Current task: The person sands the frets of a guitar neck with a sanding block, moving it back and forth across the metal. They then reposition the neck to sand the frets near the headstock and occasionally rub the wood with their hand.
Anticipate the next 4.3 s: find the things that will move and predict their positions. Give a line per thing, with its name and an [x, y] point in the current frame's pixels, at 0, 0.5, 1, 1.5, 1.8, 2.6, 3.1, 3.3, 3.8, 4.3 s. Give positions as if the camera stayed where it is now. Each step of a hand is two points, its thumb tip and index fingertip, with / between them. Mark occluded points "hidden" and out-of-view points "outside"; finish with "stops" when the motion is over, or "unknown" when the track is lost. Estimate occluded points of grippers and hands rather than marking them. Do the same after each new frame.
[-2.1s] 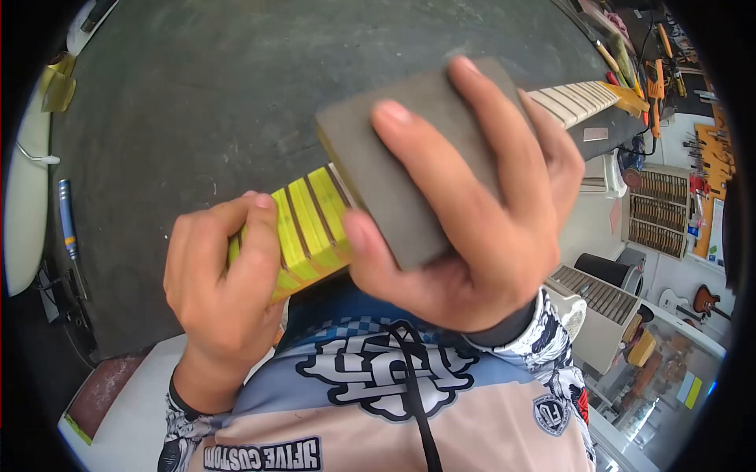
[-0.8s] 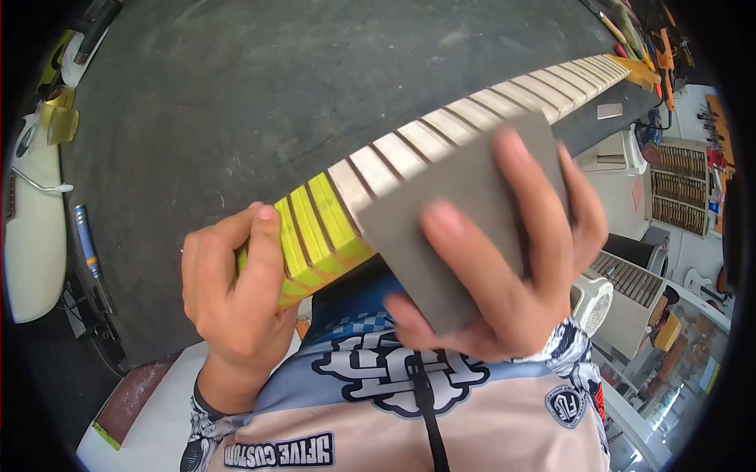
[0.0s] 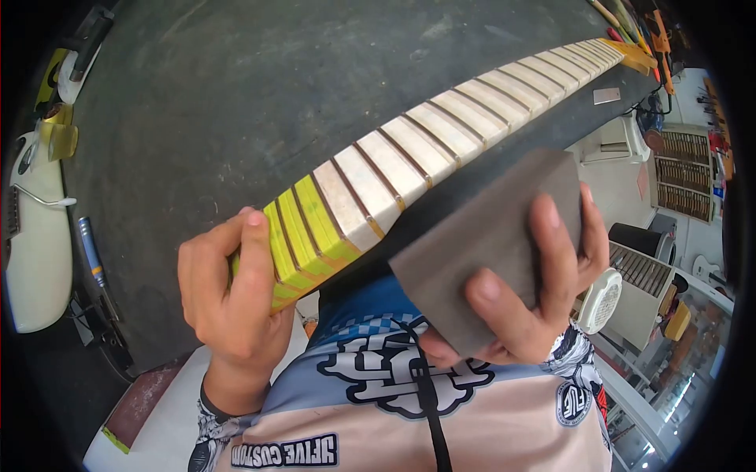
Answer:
guitar neck with yellow and white tape: [416, 149] [412, 143] [418, 145] [310, 228] [409, 145] [413, 147] [394, 135] [312, 217] [416, 143] [418, 143]
grey sanding block: [494, 250] [457, 218] [514, 265] [429, 179] [458, 220] [506, 270] [440, 203] [399, 159] [454, 226] [508, 294]
left hand: [298, 251]/[260, 201] [285, 247]/[256, 202] [291, 250]/[258, 202] [290, 246]/[259, 205] [282, 246]/[255, 204] [290, 250]/[262, 207] [282, 251]/[264, 214] [279, 249]/[262, 211] [293, 249]/[261, 207] [292, 251]/[260, 201]
right hand: [408, 360]/[464, 269] [378, 303]/[412, 207] [429, 375]/[472, 283] [354, 261]/[379, 157] [382, 310]/[420, 203] [438, 352]/[483, 272] [372, 272]/[378, 197] [354, 233]/[351, 154] [378, 298]/[393, 235] [435, 373]/[454, 334]

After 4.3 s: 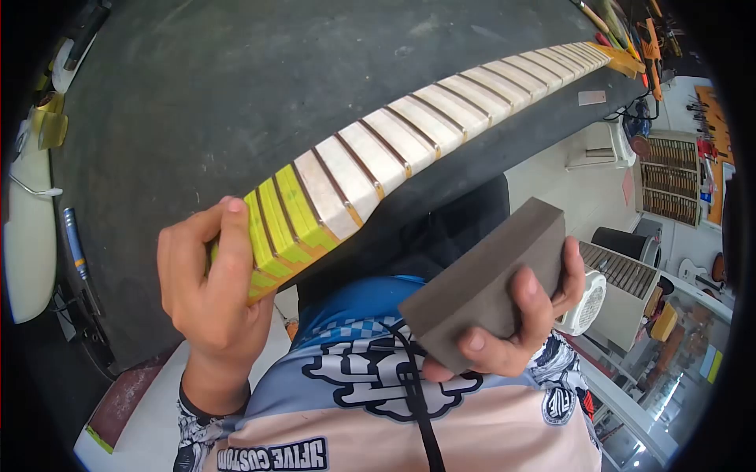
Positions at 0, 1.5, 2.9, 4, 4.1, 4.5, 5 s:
guitar neck with yellow and white tape: [399, 136] [286, 224] [395, 138] [374, 131] [376, 132] [392, 140] [391, 139]
grey sanding block: [490, 286] [409, 174] [476, 269] [418, 204] [421, 210] [487, 268] [435, 226]
right hand: [416, 368]/[435, 326] [345, 266]/[381, 153] [395, 389]/[454, 290] [360, 280]/[394, 187] [353, 283]/[389, 181] [409, 376]/[472, 272] [373, 338]/[421, 224]

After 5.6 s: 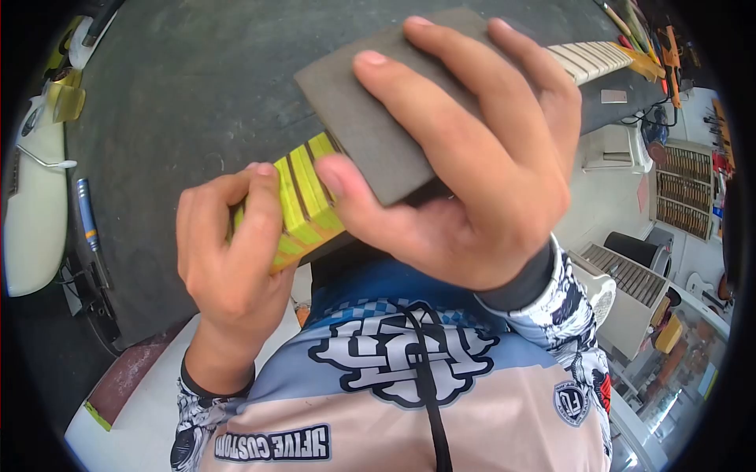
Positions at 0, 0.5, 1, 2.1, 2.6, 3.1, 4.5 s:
guitar neck with yellow and white tape: [313, 177] [418, 120] [404, 110] [343, 168] [424, 117] [424, 110] [417, 118]
grey sanding block: [404, 104] [482, 214] [455, 181] [424, 135] [483, 231] [464, 176] [497, 234]
left hand: [291, 216]/[278, 167] [291, 214]/[272, 157] [286, 216]/[274, 160] [284, 201]/[276, 178] [295, 215]/[275, 165] [291, 216]/[274, 163] [285, 213]/[268, 162]
right hand: [371, 171]/[400, 76] [414, 328]/[468, 222] [373, 245]/[415, 145] [383, 188]/[403, 100] [428, 298]/[466, 215] [398, 290]/[448, 179] [425, 364]/[475, 273]

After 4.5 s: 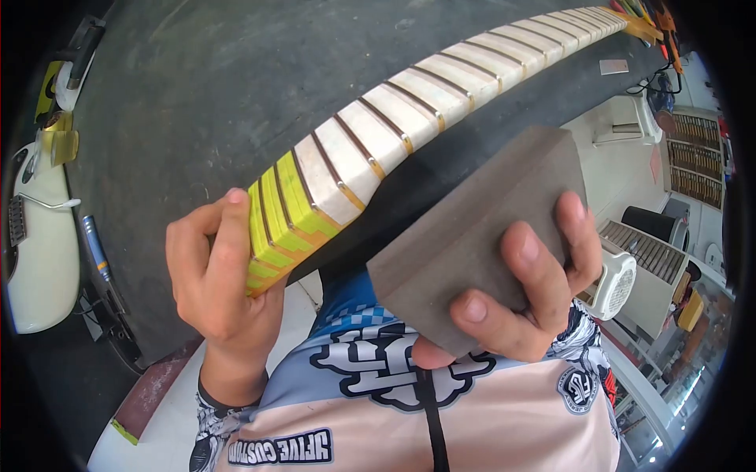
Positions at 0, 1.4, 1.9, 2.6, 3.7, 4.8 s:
guitar neck with yellow and white tape: [392, 118] [400, 115] [376, 110] [397, 117] [396, 121] [277, 205]
grey sanding block: [482, 242] [457, 218] [409, 182] [456, 209] [507, 257] [363, 106]
right hand: [415, 378]/[451, 292] [394, 358]/[409, 266] [353, 277]/[380, 184] [397, 333]/[434, 210] [429, 383]/[485, 296] [337, 203]/[329, 110]

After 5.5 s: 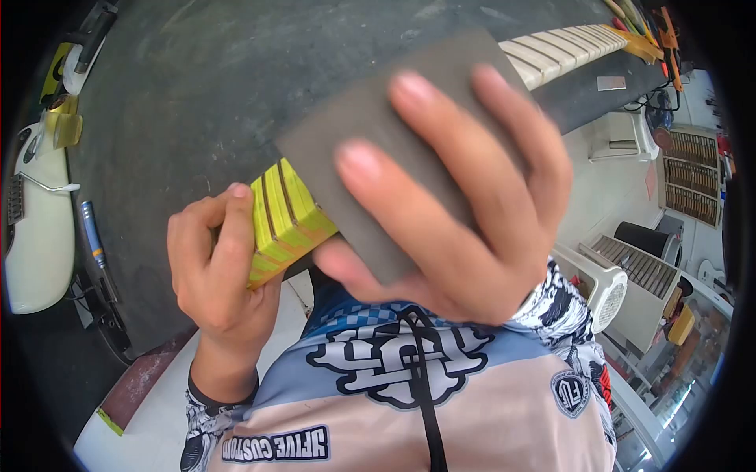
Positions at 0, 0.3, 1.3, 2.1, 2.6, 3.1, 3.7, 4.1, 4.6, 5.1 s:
guitar neck with yellow and white tape: [289, 203] [392, 121] [427, 97] [461, 99] [442, 100] [431, 94] [420, 88] [420, 97] [456, 52] [389, 91]
grey sanding block: [408, 153] [442, 184] [634, 221] [577, 247] [536, 209] [400, 286] [359, 229] [379, 243] [284, 184] [308, 220]
left hand: [284, 230]/[243, 177] [284, 228]/[244, 175] [289, 211]/[255, 183] [306, 197]/[280, 172] [283, 213]/[293, 145] [284, 216]/[302, 139] [290, 205]/[309, 119] [294, 206]/[312, 117] [297, 207]/[317, 131] [299, 208]/[319, 127]
right hand: [342, 242]/[367, 150] [369, 289]/[405, 197] [628, 256]/[651, 190] [575, 294]/[612, 205] [501, 269]/[570, 141] [340, 375]/[369, 303] [308, 311]/[300, 273] [316, 335]/[308, 300] [256, 286]/[264, 186] [264, 305]/[275, 219]

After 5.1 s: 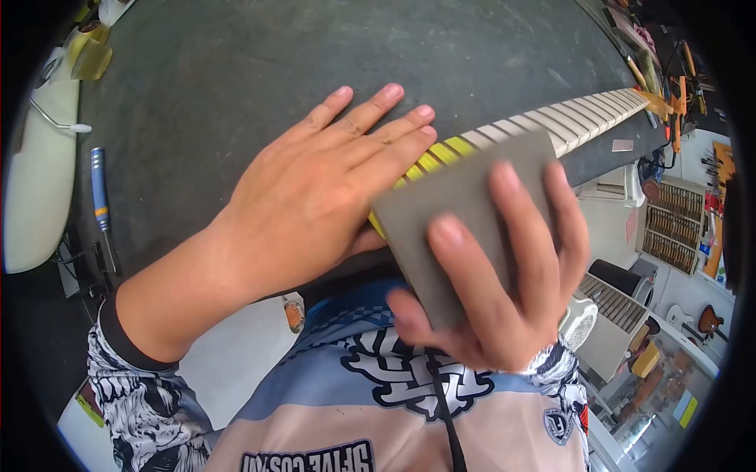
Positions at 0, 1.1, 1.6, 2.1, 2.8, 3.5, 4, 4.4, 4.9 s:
guitar neck with yellow and white tape: [502, 132] [530, 145] [521, 135] [537, 142] [515, 149] [543, 198] [536, 224] [527, 236] [588, 227]
grey sanding block: [470, 227] [658, 203] [646, 85] [630, 71] [612, 48] [649, 97] [527, 346] [479, 380] [446, 346]
left hand: [390, 207]/[430, 139] [377, 208]/[434, 134] [363, 201]/[429, 132] [541, 135]/[509, 106] [360, 205]/[371, 152] [434, 248]/[441, 205] [431, 270]/[449, 231] [428, 275]/[455, 242] [409, 276]/[418, 266]
right hand: [390, 297]/[440, 220] [675, 237]/[679, 183] [671, 102]/[654, 59] [655, 89]/[646, 57] [640, 65]/[632, 39] [681, 131]/[666, 74] [465, 395]/[545, 342] [426, 414]/[492, 380] [402, 376]/[430, 334]

